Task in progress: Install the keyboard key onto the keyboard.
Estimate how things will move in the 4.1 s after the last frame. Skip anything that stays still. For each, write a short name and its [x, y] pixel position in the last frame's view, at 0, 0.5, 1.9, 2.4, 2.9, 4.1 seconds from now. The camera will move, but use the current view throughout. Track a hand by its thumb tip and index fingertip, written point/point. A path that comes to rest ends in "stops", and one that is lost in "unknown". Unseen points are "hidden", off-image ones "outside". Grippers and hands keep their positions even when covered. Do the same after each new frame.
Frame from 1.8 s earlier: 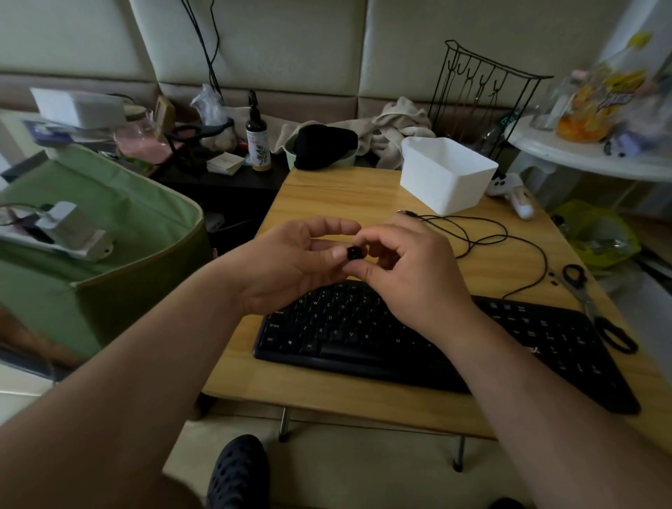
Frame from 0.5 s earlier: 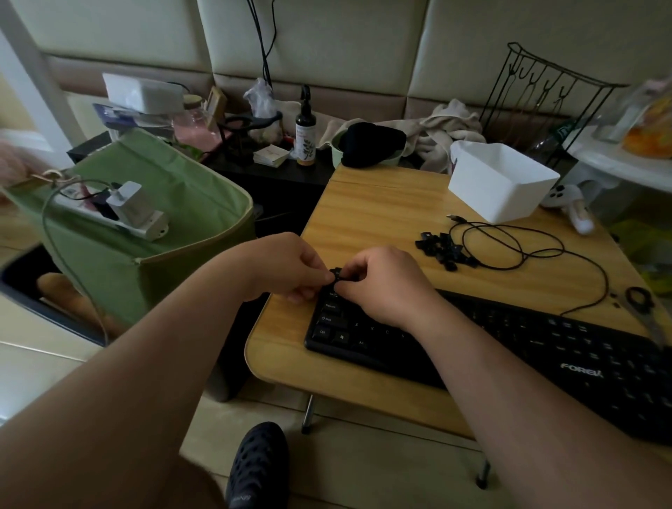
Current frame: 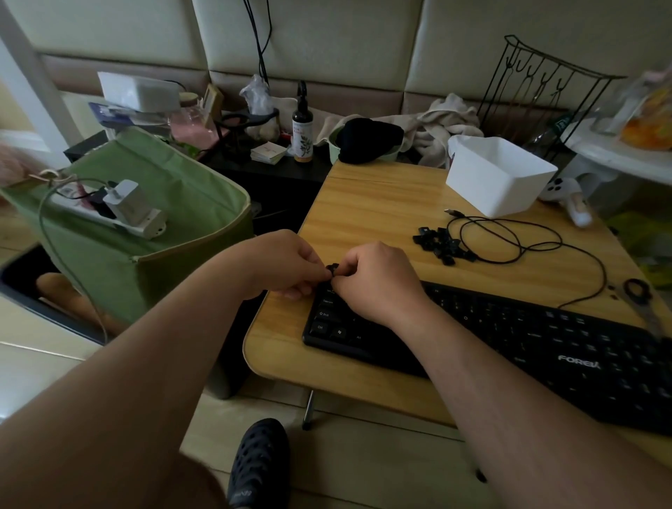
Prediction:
small black keycap: hidden hidden hidden hidden [467, 245] [547, 289]
left hand: [329, 275]/[323, 280] [329, 275]/[323, 280] [433, 253]/[443, 231] [426, 253]/[428, 246] [457, 244]/[476, 238] [531, 289]/[536, 287]
right hand: [334, 275]/[335, 282] [335, 274]/[335, 283] [476, 265]/[462, 260] [480, 274]/[469, 266] [501, 284]/[493, 256] [548, 298]/[548, 275]

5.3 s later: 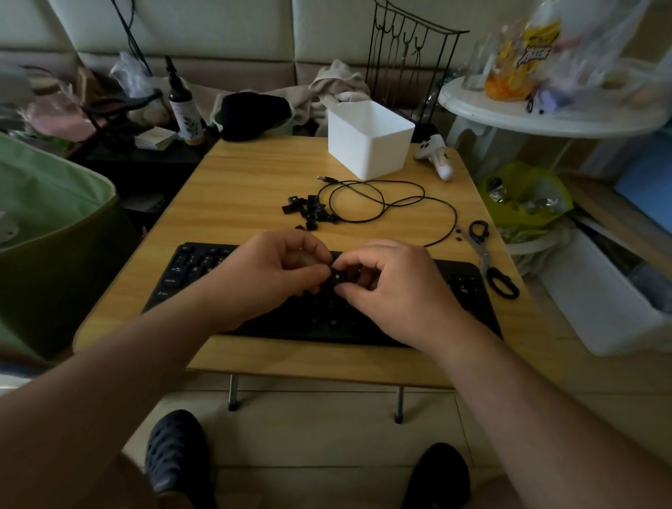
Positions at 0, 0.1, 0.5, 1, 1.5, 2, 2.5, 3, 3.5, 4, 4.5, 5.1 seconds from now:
small black keycap: [338, 276] [339, 284] [355, 297] [355, 318] [354, 286] [356, 293] [370, 309] [354, 317] [350, 315] hidden hidden hidden
small black keycap: hidden hidden hidden hidden hidden hidden hidden hidden hidden hidden [299, 228] [357, 236]
left hand: [325, 272]/[327, 265] [327, 280]/[331, 269] [335, 283]/[349, 260] [337, 308]/[344, 293] [343, 286]/[352, 277] [348, 293]/[356, 247] [324, 290]/[331, 278] [352, 312]/[343, 309] [350, 308]/[345, 307] [324, 268]/[319, 268] [299, 230]/[302, 215] [351, 239]/[354, 231]
right hand: [337, 287]/[332, 263] [336, 296]/[333, 273] [354, 307]/[351, 285] [352, 328]/[350, 308] [345, 307]/[358, 283] [357, 300]/[351, 278] [363, 314]/[361, 299] [350, 321]/[349, 310] [346, 313]/[348, 320] [359, 300]/[379, 304] [342, 294]/[377, 300] [359, 250]/[361, 220]

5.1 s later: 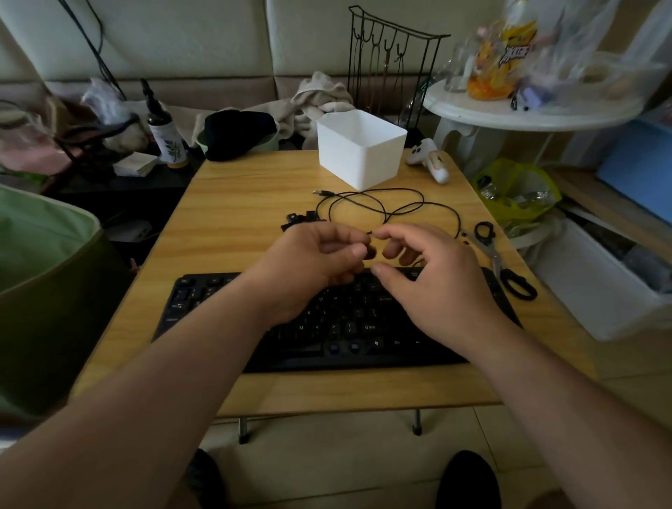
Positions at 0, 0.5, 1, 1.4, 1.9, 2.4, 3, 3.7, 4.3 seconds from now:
small black keycap: [370, 252] [376, 246] [348, 247] [327, 236] [316, 239] [316, 274] [319, 279] hidden hidden
left hand: [364, 256]/[367, 247] [366, 260]/[372, 243] [340, 253]/[339, 230] [320, 241]/[323, 214] [308, 246]/[315, 220] [308, 260]/[312, 259] [315, 270]/[316, 269] [309, 250]/[310, 247] [316, 230]/[326, 228]
right hand: [375, 268]/[374, 236] [383, 253]/[381, 235] [351, 252]/[346, 238] [327, 245]/[327, 233] [319, 245]/[315, 240] [321, 276]/[321, 276] [318, 276]/[321, 277] [321, 272]/[323, 272] [336, 242]/[330, 231]

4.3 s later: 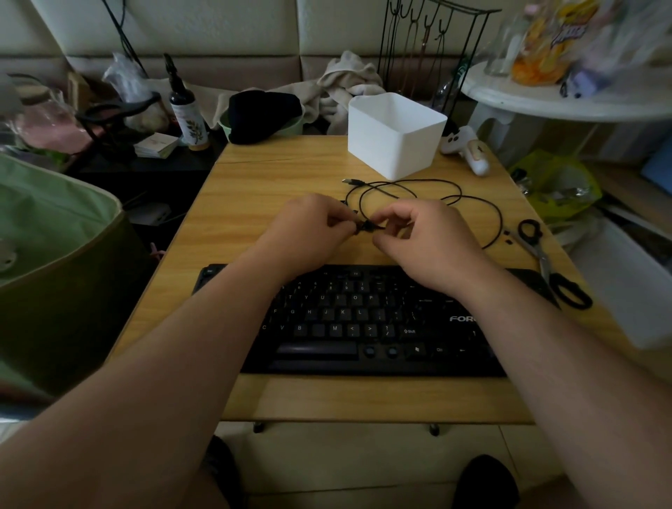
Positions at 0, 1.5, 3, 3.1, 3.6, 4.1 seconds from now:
small black keycap: [365, 226] [501, 257] [538, 298] [528, 291] [519, 289] [579, 295]
left hand: [350, 222]/[360, 220] [438, 269]/[467, 244] [537, 306]/[540, 289] [524, 299]/[526, 292] [505, 278]/[519, 289] [501, 330]/[514, 318]
right hand: [373, 236]/[367, 224] [501, 262]/[493, 252] [542, 303]/[541, 285] [536, 299]/[538, 284] [526, 299]/[521, 272] [581, 308]/[572, 292]

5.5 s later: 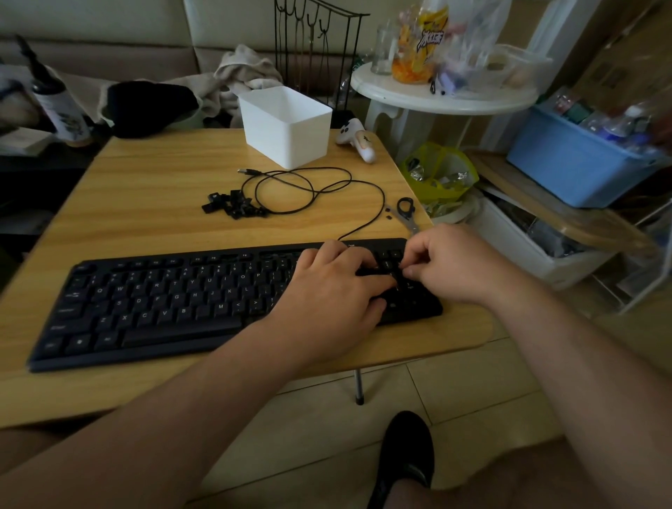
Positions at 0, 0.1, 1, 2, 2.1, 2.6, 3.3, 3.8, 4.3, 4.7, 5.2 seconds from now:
small black keycap: [402, 270] [402, 270] [398, 271] [390, 254] [389, 254] [420, 254] [408, 273] [402, 274] stops
left hand: [382, 297]/[391, 279] [382, 297]/[390, 279] [383, 298]/[392, 279] [386, 261]/[388, 262] [384, 262]/[386, 263] [376, 267]/[381, 255] [360, 264]/[368, 256] [367, 269]/[374, 258] [366, 269]/[375, 259] [367, 272]/[376, 261] [368, 275]/[377, 264]
right hand: [403, 269]/[400, 274] [405, 269]/[401, 276] [396, 278]/[390, 266] [394, 253]/[389, 252] [396, 261]/[388, 247] [422, 264]/[411, 250] [408, 277]/[396, 266] [403, 277]/[395, 273] [406, 276]/[395, 267] [406, 273]/[395, 269] [410, 272]/[397, 272]

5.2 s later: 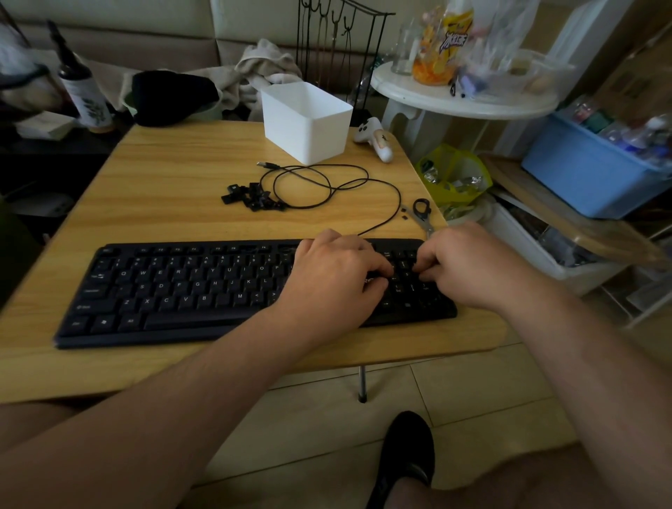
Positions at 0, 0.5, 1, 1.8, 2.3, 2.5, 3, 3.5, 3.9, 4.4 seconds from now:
long black keycap: hidden hidden hidden hidden [279, 197] [287, 197] [300, 201] [312, 205] [321, 218] [399, 249]
left hand: [385, 272]/[394, 263] [393, 282]/[400, 272] [375, 256]/[379, 248] [235, 203]/[229, 179] [271, 204]/[267, 177] [275, 204]/[287, 199] [284, 205]/[300, 203] [294, 211]/[313, 204] [310, 196]/[333, 221] [368, 250]/[384, 245]
right hand: [426, 272]/[412, 271] [419, 263]/[426, 262] [401, 269]/[416, 271] [293, 219]/[295, 224] [290, 201]/[282, 184] [297, 197]/[289, 178] [305, 211]/[293, 174] [308, 213]/[321, 197] [306, 239]/[327, 215] [401, 270]/[398, 245]

